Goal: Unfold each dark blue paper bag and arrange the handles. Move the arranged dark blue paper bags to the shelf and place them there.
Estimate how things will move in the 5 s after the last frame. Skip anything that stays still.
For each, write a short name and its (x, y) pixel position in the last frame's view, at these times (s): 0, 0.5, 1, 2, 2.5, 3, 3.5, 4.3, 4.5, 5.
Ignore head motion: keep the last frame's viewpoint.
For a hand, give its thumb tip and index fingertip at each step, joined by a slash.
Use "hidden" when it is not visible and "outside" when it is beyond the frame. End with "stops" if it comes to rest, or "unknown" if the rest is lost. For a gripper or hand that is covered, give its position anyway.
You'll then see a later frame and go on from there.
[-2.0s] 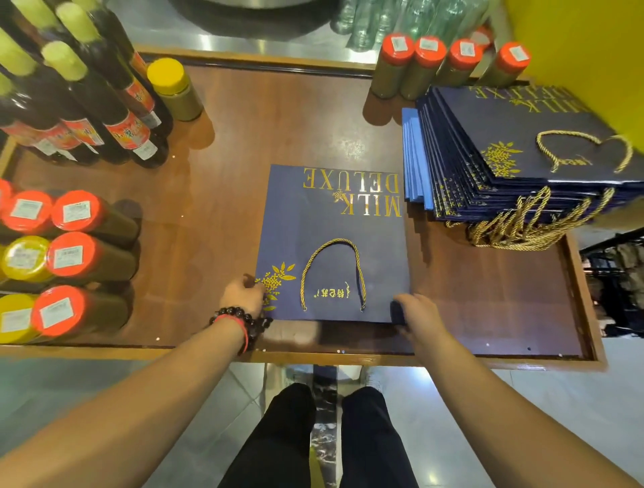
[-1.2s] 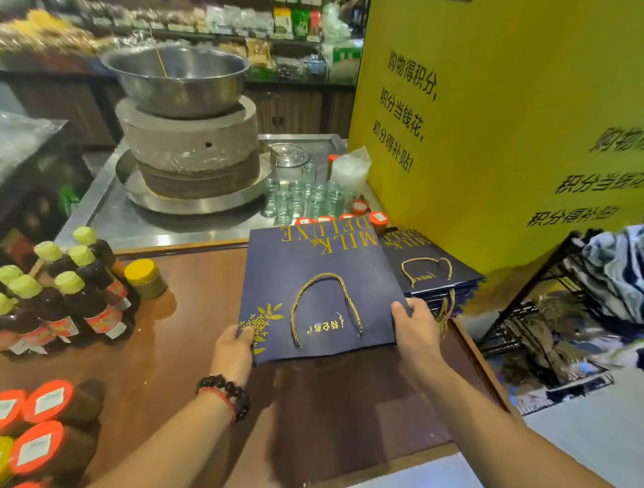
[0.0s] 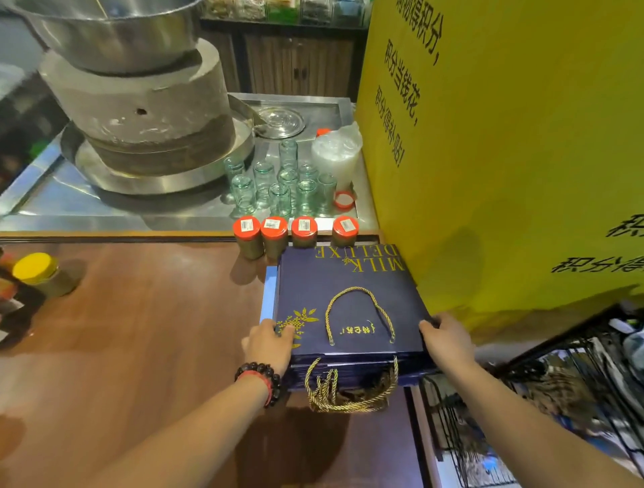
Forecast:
dark blue paper bag with gold rope handles: (347, 300) (349, 297) (336, 305) (326, 310) (309, 326) (310, 329) (308, 330) (334, 374) (352, 418) outside
stack of dark blue paper bags: (347, 324) (349, 320) (336, 321) (324, 326) (310, 342) (310, 345) (308, 346) (331, 393) (346, 440) outside
left hand: (287, 327)/(280, 340) (298, 304)/(259, 305) (285, 321)/(284, 330) (282, 321)/(282, 337) (264, 341)/(264, 353) (267, 341)/(263, 347) (268, 342)/(261, 346) (275, 377)/(265, 371) (287, 409)/(277, 393) outside
right hand: (423, 320)/(430, 319) (403, 316)/(404, 322) (382, 328)/(381, 332) (364, 332)/(374, 322) (355, 318)/(378, 320) (359, 331)/(369, 333) (354, 339)/(361, 349) (395, 410)/(393, 403) (415, 482)/(419, 469) outside

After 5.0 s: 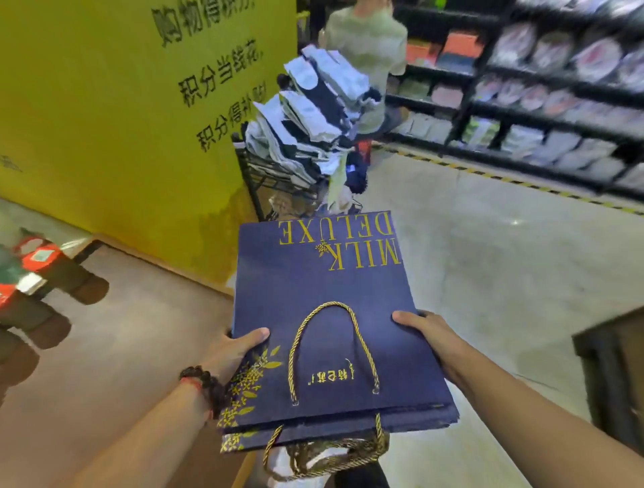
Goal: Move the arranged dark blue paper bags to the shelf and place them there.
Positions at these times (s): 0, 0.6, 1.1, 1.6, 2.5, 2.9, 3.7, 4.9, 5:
dark blue paper bag with gold rope handles: (324, 310) (502, 256) (570, 204) outside outside outside outside outside outside
stack of dark blue paper bags: (326, 328) (499, 271) (565, 214) (638, 165) outside outside outside outside outside
left hand: (270, 331)/(260, 335) (437, 245)/(406, 253) (521, 193)/(510, 199) (599, 145)/(591, 150) outside outside outside outside outside
right hand: (389, 316)/(389, 319) (577, 277)/(559, 288) (636, 229)/(620, 239) outside outside outside outside outside outside

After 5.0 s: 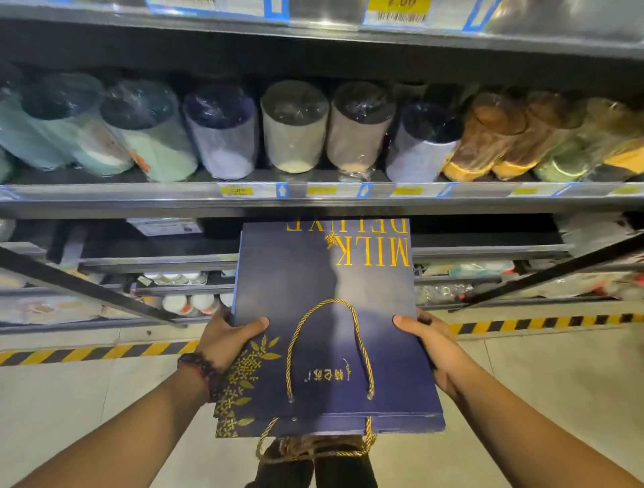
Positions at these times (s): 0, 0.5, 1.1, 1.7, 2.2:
dark blue paper bag with gold rope handles: (328, 307) (334, 244) (334, 242) (333, 236) (339, 228)
stack of dark blue paper bags: (328, 324) (336, 265) (338, 269) (337, 263) (342, 251)
left hand: (272, 321)/(258, 313) (286, 248)/(277, 255) (283, 235)/(266, 254) (268, 240)/(248, 245) (276, 219)/(259, 211)
right hand: (392, 320)/(394, 313) (388, 242)/(386, 247) (400, 249)/(396, 256) (395, 237)/(397, 239) (400, 216)/(405, 219)

